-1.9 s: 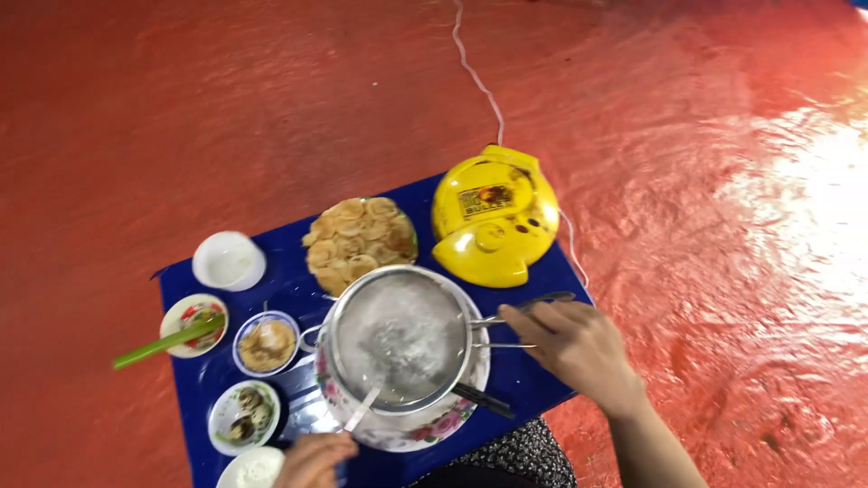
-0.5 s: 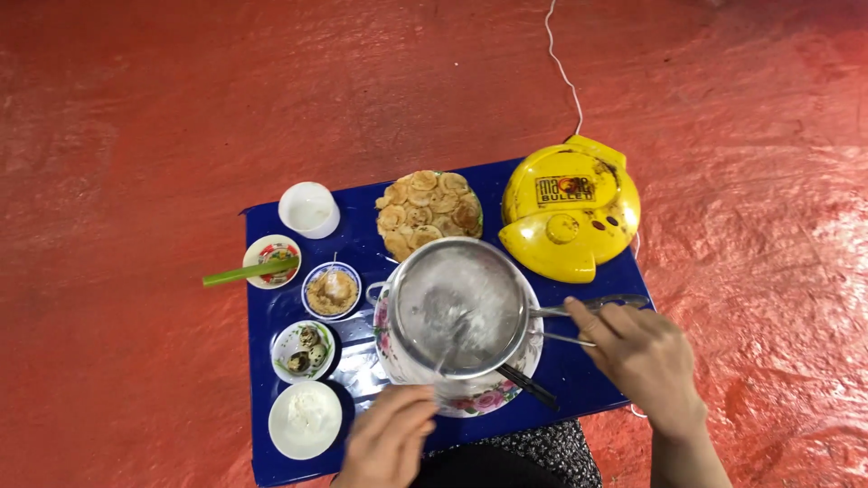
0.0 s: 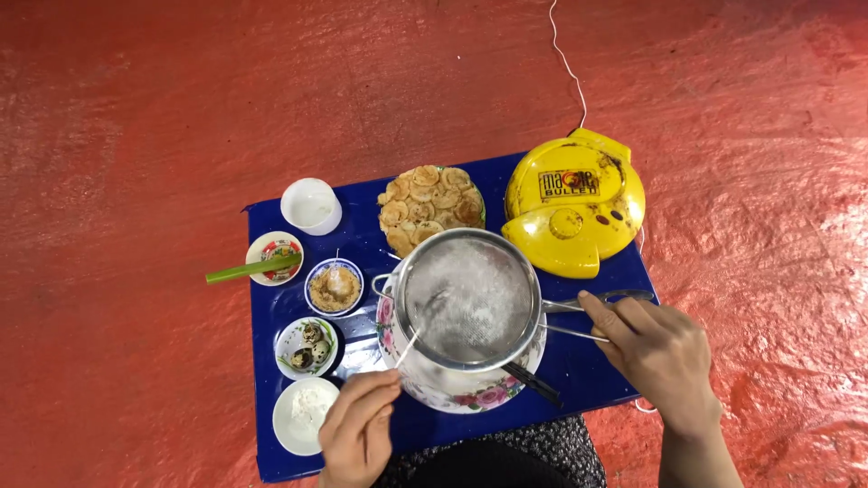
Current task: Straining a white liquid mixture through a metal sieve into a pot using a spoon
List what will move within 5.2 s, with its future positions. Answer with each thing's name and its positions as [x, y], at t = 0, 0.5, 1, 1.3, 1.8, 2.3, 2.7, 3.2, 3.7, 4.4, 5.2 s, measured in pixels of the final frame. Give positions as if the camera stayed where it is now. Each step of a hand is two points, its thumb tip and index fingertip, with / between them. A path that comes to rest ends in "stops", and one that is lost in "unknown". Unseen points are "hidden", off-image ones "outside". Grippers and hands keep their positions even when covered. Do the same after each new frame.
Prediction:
metal spoon: [410, 346] [410, 349] [406, 354] [404, 351] [417, 364] [390, 347] [380, 328] [385, 330] [404, 346] [398, 334] [399, 341]
left hand: [387, 403]/[397, 389] [383, 409]/[394, 395] [376, 399]/[394, 393] [378, 398]/[392, 385] [389, 410]/[406, 397] [343, 391]/[358, 376] [341, 364]/[354, 356] [341, 369]/[355, 361] [363, 374]/[380, 373] [357, 357]/[373, 351] [356, 367]/[376, 363]

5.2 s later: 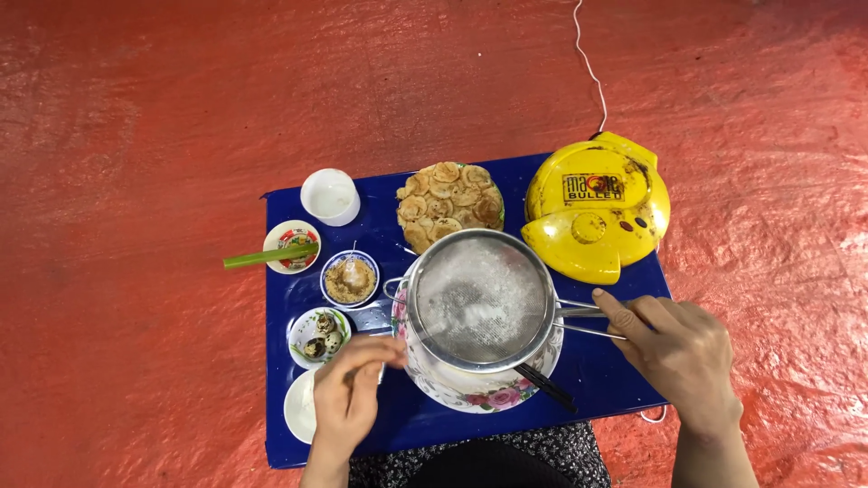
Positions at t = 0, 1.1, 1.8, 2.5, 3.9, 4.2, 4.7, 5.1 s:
metal mesh sieve: [481, 300] [485, 298] [480, 303] [481, 306] [495, 295] [496, 296] [489, 309] [501, 297]
metal spoon: [419, 335] [420, 337] [402, 318] [412, 321] [412, 342] [413, 334] [440, 339] [410, 326]
left hand: [375, 359]/[395, 356] [374, 375]/[397, 362] [356, 357]/[372, 345] [376, 367]/[390, 354] [370, 367]/[387, 352] [376, 364]/[392, 349] [408, 375]/[425, 359] [370, 364]/[387, 347]
right hand: [608, 324]/[599, 293] [609, 322]/[599, 291] [607, 323]/[597, 294] [606, 325]/[596, 297] [615, 315]/[609, 290] [615, 312]/[612, 293] [611, 316]/[606, 296] [629, 303]/[625, 292]

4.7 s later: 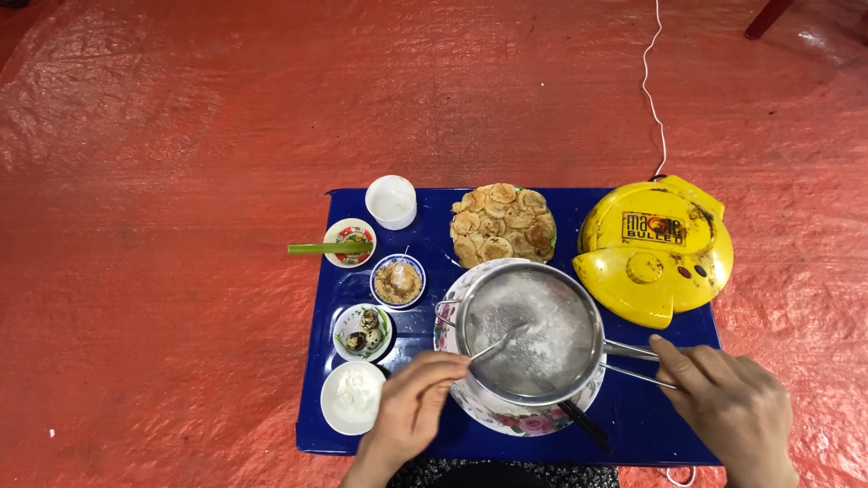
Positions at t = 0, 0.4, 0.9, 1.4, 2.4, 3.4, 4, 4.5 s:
metal mesh sieve: [529, 333] [544, 324] [534, 330] [528, 322] [518, 336] [539, 311] [355, 394] [351, 397]
metal spoon: [481, 354] [456, 337] [456, 348] [464, 345] [443, 324] [426, 332] [255, 427] [281, 420]
left hand: [446, 383]/[464, 371] [413, 366]/[431, 353] [418, 375]/[438, 371] [417, 373]/[438, 367] [399, 342]/[419, 335] [340, 367]/[367, 364] outside/[180, 476] [193, 454]/[228, 443]
right hand: [656, 362]/[654, 340] [677, 351]/[675, 340] [659, 365]/[659, 345] [653, 362]/[652, 339] [647, 370]/[638, 342] [677, 343]/[665, 337] [463, 415]/[469, 388] [450, 419]/[459, 387]

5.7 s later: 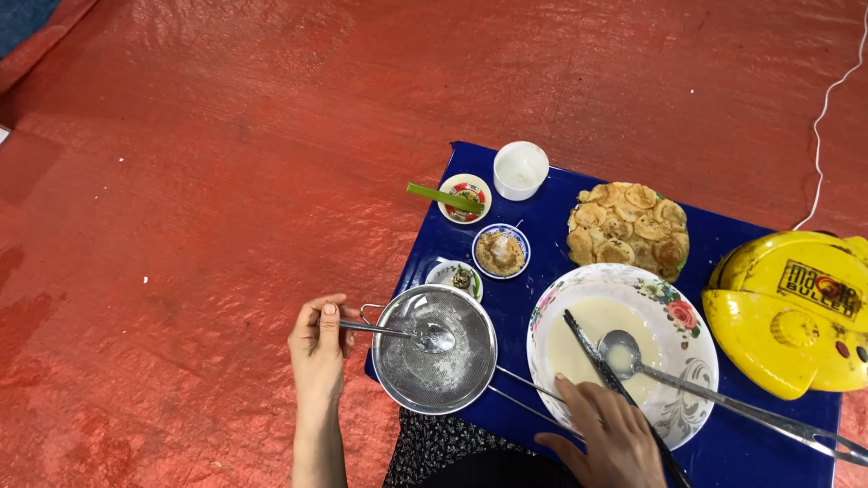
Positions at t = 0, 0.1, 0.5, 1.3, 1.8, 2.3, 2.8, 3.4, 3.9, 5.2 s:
long metal ladle: [719, 399] [719, 399] [719, 399] [719, 399] [715, 398] [702, 374] [701, 381] [699, 414] [661, 395] [680, 410]
black chopsticks: [614, 385] [614, 385] [614, 385] [628, 396] [614, 387] [596, 374] [542, 353] [567, 339] [544, 343] [543, 354]
left hand: [332, 305]/[344, 300] [330, 304]/[341, 299] [298, 316]/[288, 299] outside/[707, 483] outside/[685, 477] [616, 405]/[612, 385] [568, 358]/[560, 350] [587, 364]/[572, 356] [573, 377]/[547, 370] [564, 377]/[559, 377]
right hand: [540, 432]/[559, 379] [552, 435]/[572, 383] [725, 461]/[724, 467] [808, 458]/[837, 428] [791, 409]/[770, 406] [771, 399]/[755, 397] [765, 402]/[747, 401] [757, 429]/[734, 437] [719, 405]/[693, 413] [723, 415]/[703, 418]

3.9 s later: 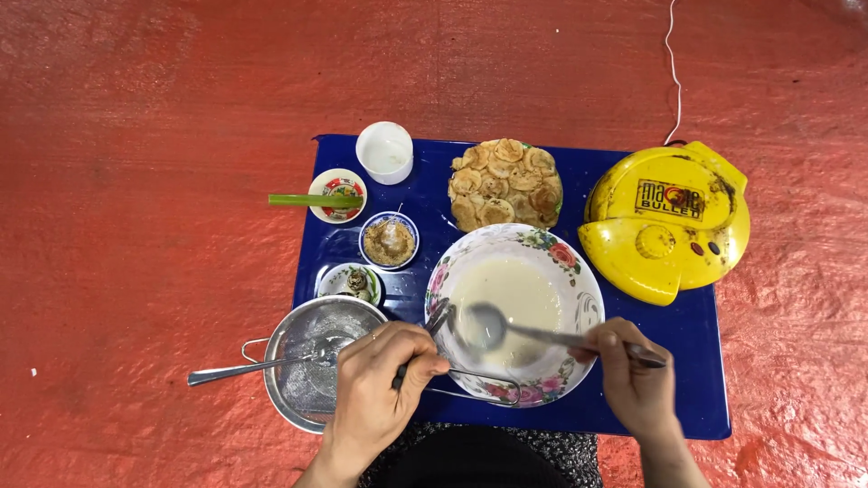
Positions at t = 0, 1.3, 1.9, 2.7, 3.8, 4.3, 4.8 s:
long metal ladle: [559, 339] [577, 348] [583, 342] [574, 300] [563, 309] [581, 305] [590, 301]
black chopsticks: [429, 329] [430, 341] [433, 344] [435, 342] [437, 338] [444, 338] [447, 346]
left hand: [447, 361]/[432, 357] [442, 363]/[445, 361] [448, 373]/[447, 372] [453, 368]/[453, 363] [450, 361]/[451, 350] [464, 364]/[463, 353] [470, 376]/[466, 362]
right hand: [606, 332]/[588, 346] [611, 341]/[597, 348] [622, 331]/[607, 338] [603, 309]/[591, 321] [588, 318]/[578, 330] [602, 315]/[598, 329] [611, 311]/[604, 321]

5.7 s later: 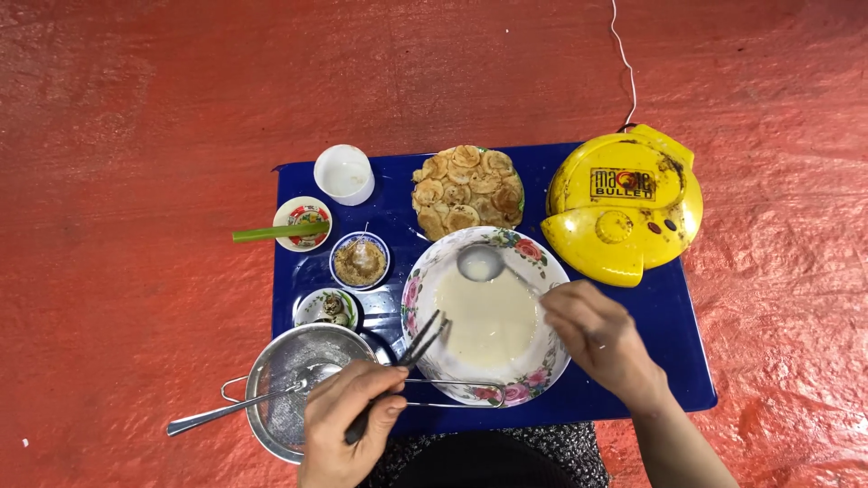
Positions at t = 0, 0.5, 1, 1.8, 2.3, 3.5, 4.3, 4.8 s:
long metal ladle: [532, 290] [548, 312] [562, 312] [560, 309] [561, 312] stops
black chopsticks: [404, 363] [419, 388] [429, 394] [395, 392] [258, 406] [319, 289] stops
left hand: [401, 397]/[405, 374] [424, 462]/[414, 419] [447, 442]/[431, 418] [385, 424]/[389, 411] [280, 380]/[289, 377] [325, 281]/[327, 287] [315, 281]/[317, 291] [308, 285]/[311, 292]
right hand: [548, 318]/[543, 301] [579, 338]/[569, 328] [595, 325]/[594, 329] [592, 319]/[590, 326] [586, 324]/[586, 326] stops

